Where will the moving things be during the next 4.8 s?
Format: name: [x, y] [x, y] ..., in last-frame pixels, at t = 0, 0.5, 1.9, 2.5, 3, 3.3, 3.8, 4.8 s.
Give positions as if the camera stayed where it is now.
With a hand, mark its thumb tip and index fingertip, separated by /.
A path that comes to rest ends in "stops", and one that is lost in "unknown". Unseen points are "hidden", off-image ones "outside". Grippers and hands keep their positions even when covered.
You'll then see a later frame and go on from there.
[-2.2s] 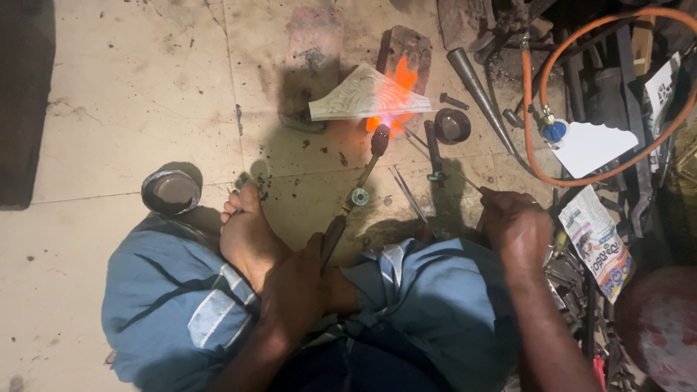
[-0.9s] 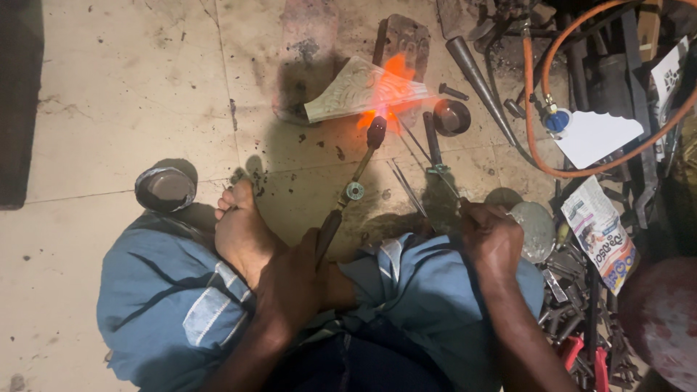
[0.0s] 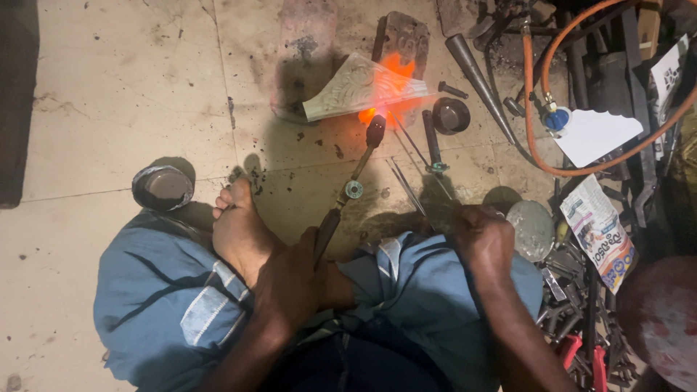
gas torch: [350, 189] [350, 190] [323, 180] [316, 179] [311, 177] [311, 179] [312, 176] [275, 177]
long wire tongs with loop end: [445, 191] [441, 193] [439, 194] [435, 191] [379, 218] [349, 233] stops
steel tweezers: [407, 188] [407, 188] [407, 188] [407, 188] [407, 188] [407, 188] [401, 154] [383, 141]
left hand: [323, 259]/[315, 234] [324, 259]/[315, 232] [314, 260]/[312, 232] [305, 248]/[301, 221] [303, 250]/[296, 219] [300, 259]/[292, 224] [300, 252]/[295, 221] [283, 261]/[270, 232]
right hand: [461, 216]/[458, 208] [455, 217]/[454, 211] [452, 219]/[451, 213] [451, 216]/[452, 212] [429, 266]/[423, 254] [398, 219]/[403, 217] [403, 164]/[404, 151] [384, 150]/[380, 146]

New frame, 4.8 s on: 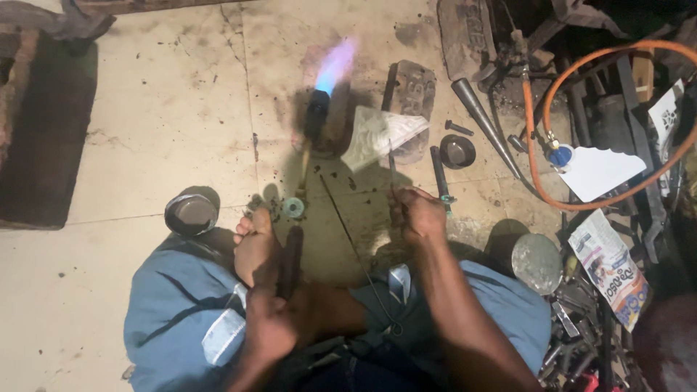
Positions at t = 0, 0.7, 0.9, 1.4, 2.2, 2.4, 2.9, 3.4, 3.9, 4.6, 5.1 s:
gas torch: [295, 208] [343, 219] [345, 218] [338, 220] stops
embossed triangular silver plate: [379, 134] [360, 121] stops
long wire tongs with loop end: [357, 256] [357, 256] [357, 256] [393, 233] [461, 190] [460, 186] [464, 183] [463, 183] [459, 187] [460, 180] [464, 173]
steel tweezers: [393, 177] [398, 207] [400, 214] [384, 219] stops
left hand: [300, 286]/[289, 258] [323, 298]/[318, 263] [333, 301]/[331, 251] [311, 290]/[313, 259] stops
right hand: [395, 186]/[391, 182] [381, 211]/[383, 214] [397, 224]/[402, 219] [372, 257]/[368, 239] [478, 195]/[464, 186] [476, 189]/[461, 181] [483, 186]/[468, 179] [480, 185]/[467, 179] [475, 190]/[463, 183] [478, 182]/[464, 177] [484, 175]/[470, 172]

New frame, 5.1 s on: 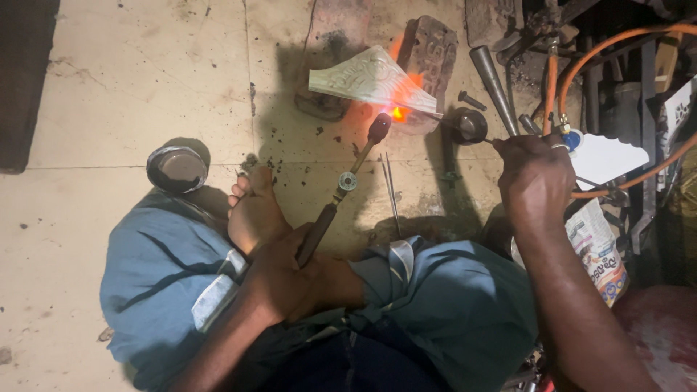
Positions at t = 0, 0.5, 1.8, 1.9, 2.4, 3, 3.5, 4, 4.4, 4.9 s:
gas torch: [346, 182] [346, 181] [327, 180] [333, 181] [343, 182] [343, 182] [345, 181] [328, 176] [339, 180] [341, 180]
long wire tongs with loop end: [499, 145] [498, 143] [447, 185] [447, 183] [448, 183] [445, 187] [445, 188] [444, 187] [440, 188] [437, 187]
right hand: [513, 150]/[497, 145] [515, 147]/[498, 142] [465, 207]/[460, 203] [463, 207]/[458, 201] [463, 206]/[459, 199] [458, 208]/[452, 202] [454, 208]/[449, 198] [452, 212]/[449, 203] [446, 213]/[445, 205] [445, 210]/[440, 201]

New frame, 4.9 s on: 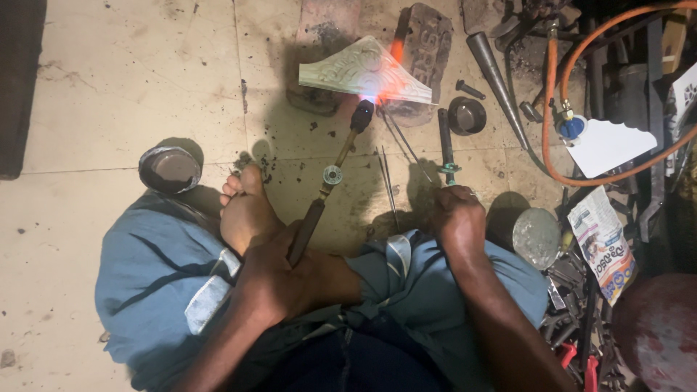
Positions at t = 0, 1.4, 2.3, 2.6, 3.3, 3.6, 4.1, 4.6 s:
gas torch: [332, 176] [349, 200] [168, 169] [216, 159] [268, 92] stops
long wire tongs with loop end: [431, 181] hidden [376, 223] stops
steel tweezers: [388, 184] hidden [382, 175] [383, 178] [400, 175] [403, 161] [375, 209] [369, 272]
round tin cup of paste: [170, 169] [170, 169] [170, 169] [170, 169] [170, 169] [171, 161] [144, 215] [261, 279]
left hand: [306, 256]/[310, 224] [314, 291]/[323, 233] [187, 278]/[191, 241] [214, 244]/[213, 222] [185, 164]/[131, 120] [194, 188]/[157, 124] [169, 257]/[93, 168] [299, 301]/[227, 243]
right hand: [441, 203]/[435, 194] [362, 252]/[374, 212] [385, 184]/[391, 170] [374, 183]/[387, 169] [395, 182]/[406, 180] [410, 179]/[416, 168] [409, 235]/[413, 226] [422, 287]/[422, 267]

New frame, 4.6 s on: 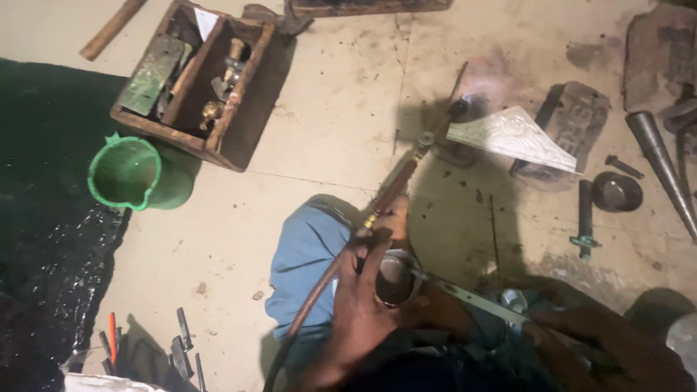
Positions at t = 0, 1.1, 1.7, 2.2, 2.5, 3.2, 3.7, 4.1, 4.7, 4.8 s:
steel tweezers: [487, 306] [486, 328] [460, 315] [465, 315] [462, 316] [471, 320] [469, 317] [471, 318] [487, 330] [487, 329]
round tin cup of paste: [396, 278] [414, 288] [407, 276] [407, 281] [404, 281] [405, 284] [406, 284] [408, 286] [417, 285] [414, 283]
left hand: [425, 304]/[386, 239] [417, 318]/[401, 251] [419, 304]/[394, 237] [423, 306]/[397, 239] [420, 307]/[391, 239] [417, 308]/[392, 243] [418, 309]/[394, 241] [424, 312]/[396, 244] [412, 313]/[404, 243] [416, 312]/[401, 243]
right hand: [542, 340]/[544, 320] [482, 336]/[476, 316] [502, 354]/[488, 330] [487, 349]/[481, 323] [477, 344]/[482, 325] [487, 353]/[485, 327] [485, 344]/[487, 322] [487, 344]/[485, 324] [504, 348]/[492, 320] [504, 348]/[492, 320]

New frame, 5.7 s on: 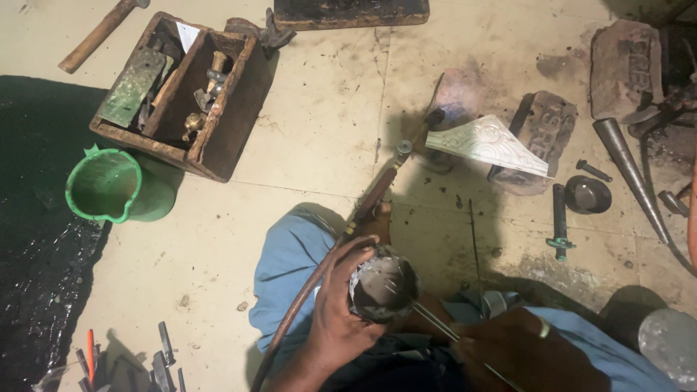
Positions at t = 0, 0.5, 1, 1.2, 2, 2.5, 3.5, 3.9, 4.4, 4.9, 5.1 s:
steel tweezers: [454, 336] [441, 330] [445, 327] [453, 327] [558, 186] [535, 175] [458, 152] [448, 150] [452, 151] [449, 149] [455, 151]
round tin cup of paste: [383, 286] [381, 287] [381, 286] [380, 287] [420, 276] [417, 271] [404, 271] stops
left hand: [393, 314]/[367, 247] [394, 312]/[363, 248] [396, 311]/[363, 247] [397, 311]/[363, 247] [433, 294]/[416, 252] [426, 293]/[406, 238] [416, 301]/[396, 242] [410, 303]/[393, 240] [408, 299]/[391, 238] [407, 300]/[391, 239] [413, 300]/[392, 238]
right hand: [486, 362]/[473, 338] [455, 353]/[457, 334] [467, 362]/[460, 344] [474, 352]/[466, 338] [563, 198]/[564, 189] [544, 187]/[539, 178] [463, 162]/[460, 153] [453, 157]/[449, 149] [452, 156]/[452, 151] [450, 154]/[450, 149] [455, 152]/[455, 145]

